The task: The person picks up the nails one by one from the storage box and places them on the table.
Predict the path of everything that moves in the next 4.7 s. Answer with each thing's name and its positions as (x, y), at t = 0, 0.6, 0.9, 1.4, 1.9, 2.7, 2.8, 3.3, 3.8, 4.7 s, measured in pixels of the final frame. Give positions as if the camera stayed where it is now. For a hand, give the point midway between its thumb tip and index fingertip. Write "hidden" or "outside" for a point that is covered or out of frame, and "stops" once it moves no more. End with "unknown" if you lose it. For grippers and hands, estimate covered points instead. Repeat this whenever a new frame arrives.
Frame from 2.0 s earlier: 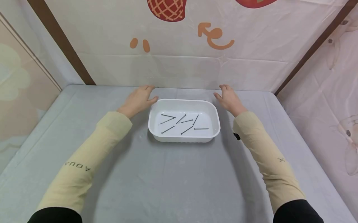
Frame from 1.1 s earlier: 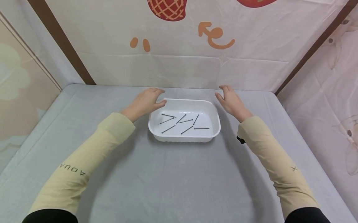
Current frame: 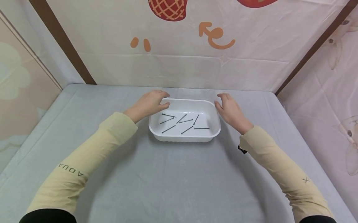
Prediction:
left hand: (162, 100) (165, 103) (165, 104) (168, 104) (169, 103) (174, 103) (175, 103) (180, 103) (186, 105) (196, 109)
right hand: (209, 99) (209, 103) (208, 106) stops

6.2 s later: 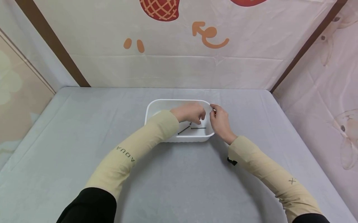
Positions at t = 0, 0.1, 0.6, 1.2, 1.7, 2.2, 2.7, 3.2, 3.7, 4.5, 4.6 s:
dark metal nail: (199, 128) (199, 128) (199, 128) (199, 128) (199, 127) (198, 127) (196, 123) (195, 119) (194, 115) (190, 111) (190, 110)
left hand: (194, 121) (194, 122) (193, 125) (193, 126) (192, 127) (190, 126) (189, 122) (189, 119) (187, 115) (183, 112) (183, 111)

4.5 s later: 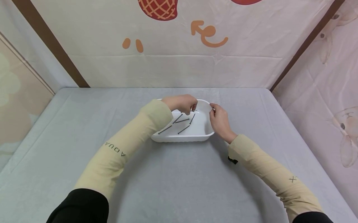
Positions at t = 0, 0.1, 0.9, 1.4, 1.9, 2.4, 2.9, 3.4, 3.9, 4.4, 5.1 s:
dark metal nail: (190, 110) (190, 110) (188, 109) (184, 107) (182, 104) (179, 100) (175, 98) (171, 99) (166, 98) (159, 98) (150, 97)
left hand: (183, 111) (182, 111) (179, 109) (177, 108) (173, 107) (171, 102) (167, 100) (162, 100) (157, 100) (151, 99) (142, 98)

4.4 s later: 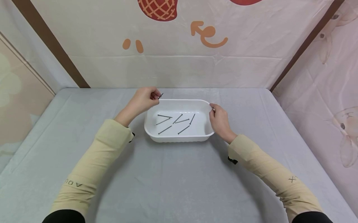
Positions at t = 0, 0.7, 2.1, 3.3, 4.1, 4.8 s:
dark metal nail: (159, 98) (150, 98) (136, 102) (131, 106) (130, 110) (130, 114)
left hand: (151, 99) (142, 99) (129, 101) (124, 105) (122, 110) (122, 113)

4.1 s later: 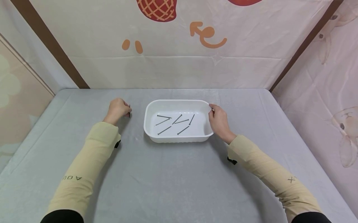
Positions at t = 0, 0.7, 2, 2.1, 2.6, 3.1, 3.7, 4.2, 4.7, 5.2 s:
left hand: (122, 110) (121, 114) (122, 110) (123, 110) (127, 106) (129, 105) (134, 102) (137, 102) (140, 101) (144, 101)

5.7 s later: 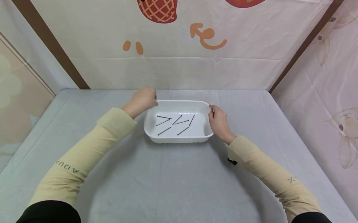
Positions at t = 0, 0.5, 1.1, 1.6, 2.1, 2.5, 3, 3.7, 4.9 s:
left hand: (148, 102) (151, 103) (154, 105) (157, 104) (162, 104) (166, 104) (171, 105) (176, 106) (183, 109)

